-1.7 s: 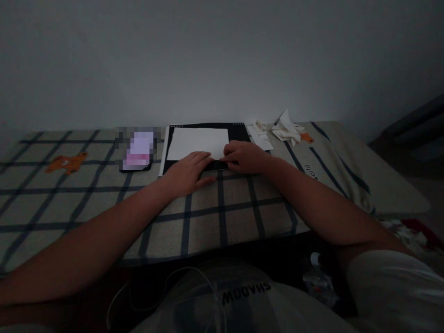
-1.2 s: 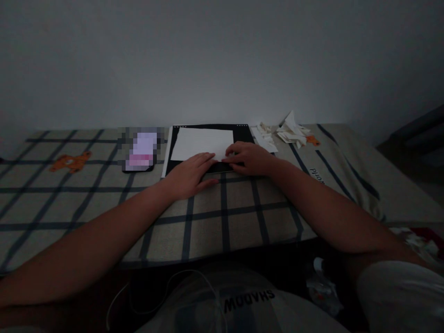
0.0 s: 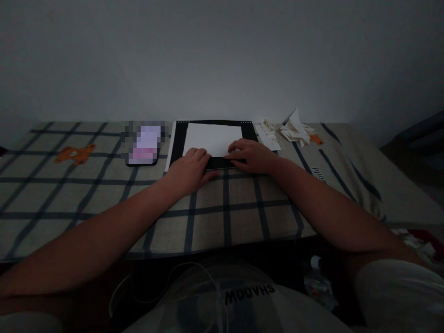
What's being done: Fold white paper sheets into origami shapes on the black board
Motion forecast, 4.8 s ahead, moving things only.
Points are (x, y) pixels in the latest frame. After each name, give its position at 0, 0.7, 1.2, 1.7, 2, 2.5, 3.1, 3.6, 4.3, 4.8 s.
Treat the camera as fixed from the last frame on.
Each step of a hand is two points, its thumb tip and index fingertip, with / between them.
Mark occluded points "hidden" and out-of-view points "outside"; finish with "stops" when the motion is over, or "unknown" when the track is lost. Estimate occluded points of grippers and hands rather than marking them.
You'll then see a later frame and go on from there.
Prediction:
white paper sheet: (213, 140) (213, 140) (213, 140) (213, 140) (214, 140) (214, 141) (212, 140) (212, 141) (221, 147) (230, 153)
left hand: (217, 173)/(212, 160) (217, 173)/(205, 163) (218, 173)/(203, 163) (216, 168)/(196, 162) (216, 171)/(198, 162) (214, 172)/(201, 160) (218, 175)/(217, 158) (205, 163)/(196, 162) (203, 165)/(204, 163) (202, 164)/(204, 159)
right hand: (233, 163)/(225, 161) (233, 161)/(228, 162) (233, 161)/(228, 162) (233, 161)/(227, 161) (233, 161)/(228, 162) (232, 161)/(229, 162) (232, 161)/(232, 162) (237, 154)/(241, 162) (223, 137)/(222, 129) (229, 129)/(229, 133)

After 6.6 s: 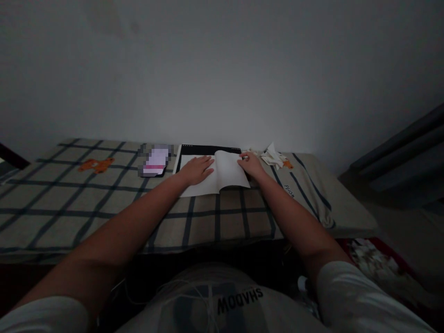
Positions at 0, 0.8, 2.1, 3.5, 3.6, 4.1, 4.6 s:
right hand: (239, 161)/(240, 156) (221, 167)/(218, 159) (218, 168)/(216, 159) (220, 169)/(219, 160) stops

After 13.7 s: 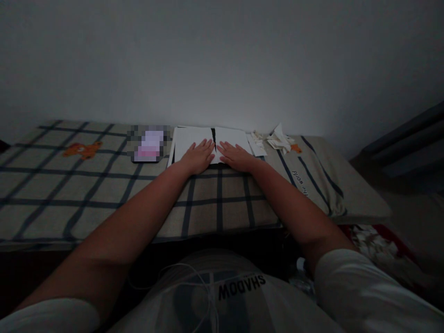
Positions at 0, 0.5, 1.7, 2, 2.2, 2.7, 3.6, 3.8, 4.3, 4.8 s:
white paper sheet: (214, 153) (212, 153) (194, 141) (194, 142) (194, 140) (196, 140) (210, 135) (211, 137) (214, 139) (213, 142)
white paper half sheet: hidden hidden (234, 141) (236, 143) (236, 143) (237, 141) (235, 151) stops
left hand: (214, 155)/(214, 144) (213, 154)/(214, 144) (213, 160)/(212, 143) (206, 152)/(210, 138) (212, 162)/(212, 147) (209, 163)/(211, 160) (202, 132)/(202, 134) (209, 138)/(209, 132) (210, 141)/(211, 139) (212, 144)/(210, 143)
right hand: (221, 159)/(216, 147) (221, 159)/(217, 147) (217, 163)/(213, 156) (215, 165)/(213, 164) (215, 162)/(211, 162) (222, 147)/(217, 147) (223, 136)/(218, 135) (223, 136)/(220, 136) (222, 139)/(218, 137) (219, 144)/(216, 143)

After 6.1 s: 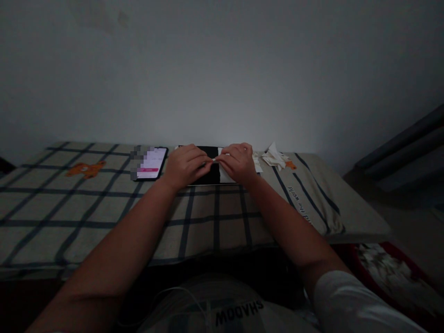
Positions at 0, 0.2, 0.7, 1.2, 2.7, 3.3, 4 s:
white paper sheet: (214, 161) (211, 158) (214, 162) (218, 172) (218, 175) (223, 183) (223, 182)
left hand: (212, 164)/(210, 162) (210, 161)/(209, 159) (212, 163)/(209, 162) (214, 167)/(213, 168) (213, 171)/(212, 173) stops
right hand: (219, 161)/(216, 160) (220, 160)/(218, 159) (215, 165)/(214, 166) (214, 169)/(215, 169) (213, 172)/(216, 175) (215, 176)/(215, 177) (216, 175)/(216, 174)

